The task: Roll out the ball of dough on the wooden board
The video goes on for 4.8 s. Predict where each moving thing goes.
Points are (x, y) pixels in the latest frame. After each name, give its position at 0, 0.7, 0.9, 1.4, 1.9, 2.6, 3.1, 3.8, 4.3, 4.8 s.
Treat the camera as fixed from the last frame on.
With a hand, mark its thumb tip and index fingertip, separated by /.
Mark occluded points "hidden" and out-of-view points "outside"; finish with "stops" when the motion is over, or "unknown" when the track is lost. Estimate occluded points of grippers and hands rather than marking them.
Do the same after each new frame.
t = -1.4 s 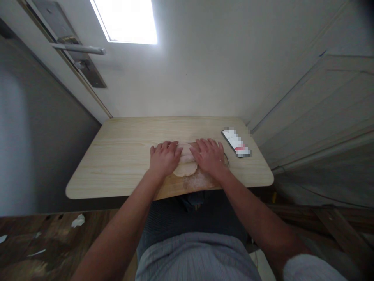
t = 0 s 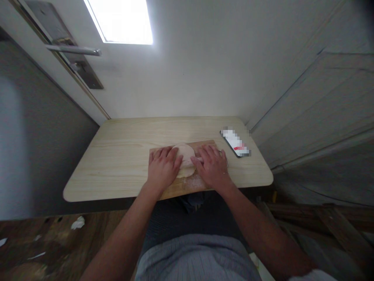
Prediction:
wooden rolling pin: (187, 163) (185, 161) (185, 160) (184, 157) (183, 155) (182, 151) (182, 149) (183, 152) (183, 154) (184, 156)
left hand: (181, 157)/(178, 150) (179, 152)/(176, 147) (179, 151)/(176, 145) (177, 146)/(175, 142) (175, 140)/(174, 143) (176, 132)/(171, 138) (174, 130)/(170, 136) (176, 138)/(175, 138) (176, 141)/(176, 138) (178, 145)/(175, 138)
right hand: (193, 158)/(197, 150) (192, 153)/(194, 147) (192, 152)/(193, 146) (190, 146)/(193, 140) (190, 142)/(192, 138) (188, 137)/(191, 133) (187, 134)/(191, 131) (188, 138)/(193, 133) (192, 142)/(194, 138) (192, 146)/(194, 142)

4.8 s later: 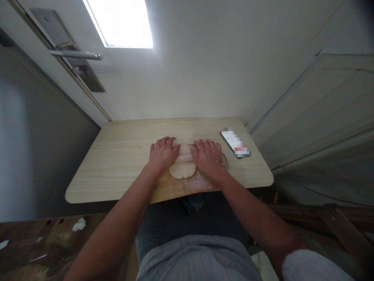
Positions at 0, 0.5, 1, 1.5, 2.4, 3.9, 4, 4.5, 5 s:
wooden rolling pin: (184, 158) (186, 161) (187, 165) (189, 170) (190, 172) (184, 168) (184, 168) (184, 166) (183, 160)
left hand: (178, 146)/(175, 139) (180, 151)/(176, 142) (182, 159)/(177, 149) (184, 169)/(180, 157) (184, 173)/(181, 161) (171, 158)/(172, 150) (171, 157)/(172, 150) (172, 152)/(173, 146) (169, 143)/(170, 141)
right hand: (193, 148)/(195, 143) (194, 154)/(196, 147) (196, 163)/(199, 152) (198, 176)/(203, 160) (197, 179)/(204, 162) (194, 156)/(198, 147) (194, 155)/(198, 145) (192, 150)/(196, 141) (188, 142)/(194, 135)

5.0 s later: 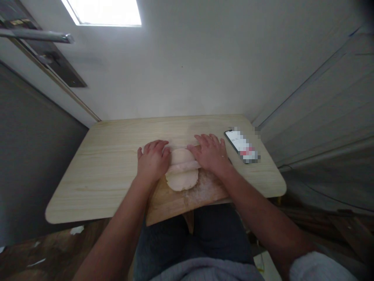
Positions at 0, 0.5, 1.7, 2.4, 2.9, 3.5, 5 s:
wooden rolling pin: (183, 167) (182, 163) (185, 173) (188, 181) (189, 185) (189, 190) (186, 175)
left hand: (167, 148)/(168, 144) (165, 139)/(165, 139) (175, 159)/(173, 149) (178, 171)/(175, 158) (179, 180)/(177, 167) (181, 191)/(182, 175) (175, 161)/(174, 152)
right hand: (190, 146)/(196, 137) (188, 140)/(195, 133) (193, 156)/(198, 142) (196, 169)/(203, 153) (198, 178)/(204, 162) (200, 187)/(205, 167) (194, 160)/(197, 147)

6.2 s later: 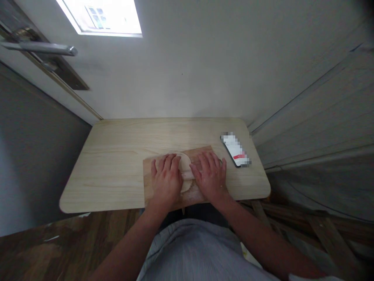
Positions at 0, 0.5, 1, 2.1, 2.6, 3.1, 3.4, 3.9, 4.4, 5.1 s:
wooden rolling pin: (187, 176) (185, 168) (185, 164) (186, 180) (187, 190) (186, 186) (185, 179) (184, 170) (183, 164) (182, 158)
left hand: (176, 170)/(180, 158) (177, 159)/(179, 148) (177, 150)/(178, 142) (184, 179)/(182, 165) (188, 202)/(185, 182) (188, 196)/(184, 176) (185, 183)/(182, 165) (180, 160)/(178, 147) (178, 150)/(176, 141) (175, 137)/(173, 138)
right hand: (192, 165)/(198, 156) (190, 157)/(192, 149) (189, 151)/(191, 141) (193, 176)/(195, 165) (196, 193)/(196, 177) (195, 185)/(194, 173) (191, 173)/(192, 162) (188, 156)/(190, 146) (186, 149)/(188, 141) (185, 138)/(189, 134)

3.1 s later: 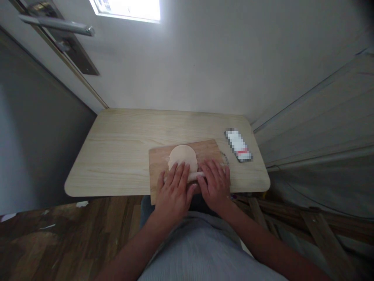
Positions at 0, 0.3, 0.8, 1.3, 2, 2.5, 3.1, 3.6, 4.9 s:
wooden rolling pin: (192, 176) (191, 170) (189, 161) (188, 156) (187, 150) (188, 158) (191, 174) (189, 168) (191, 162)
left hand: (194, 185)/(190, 167) (192, 173)/(188, 156) (187, 150)/(185, 139) (184, 141)/(182, 134) (182, 129)/(179, 131) (183, 143)/(181, 136) (187, 179)/(186, 163) (184, 170)/(182, 154) (186, 159)/(184, 147)
right hand: (200, 176)/(200, 164) (197, 165)/(198, 155) (194, 148)/(196, 139) (192, 141)/(194, 134) (191, 132)/(195, 128) (194, 143)/(197, 135) (198, 174)/(200, 162) (197, 165)/(200, 156) (200, 164)/(201, 155)

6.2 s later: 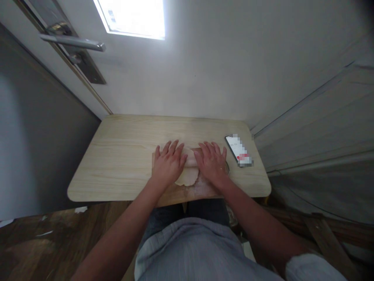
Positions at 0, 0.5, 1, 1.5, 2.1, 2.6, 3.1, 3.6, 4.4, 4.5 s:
wooden rolling pin: (191, 162) (191, 168) (191, 170) (190, 161) (191, 173) (190, 173) (189, 160) (190, 175) (190, 170) (190, 169)
left hand: (185, 156)/(184, 145) (187, 167)/(184, 154) (187, 172)/(185, 157) (185, 152)/(183, 142) (186, 180)/(183, 162) (186, 180)/(184, 162) (185, 150)/(183, 141) (186, 183)/(184, 165) (187, 174)/(183, 157) (187, 172)/(183, 156)
right hand: (196, 153)/(199, 145) (198, 164)/(200, 153) (198, 168)/(201, 156) (195, 150)/(198, 141) (197, 176)/(200, 162) (196, 176)/(199, 163) (194, 150)/(197, 141) (195, 179)/(199, 163) (196, 167)/(198, 156) (196, 166)/(199, 155)

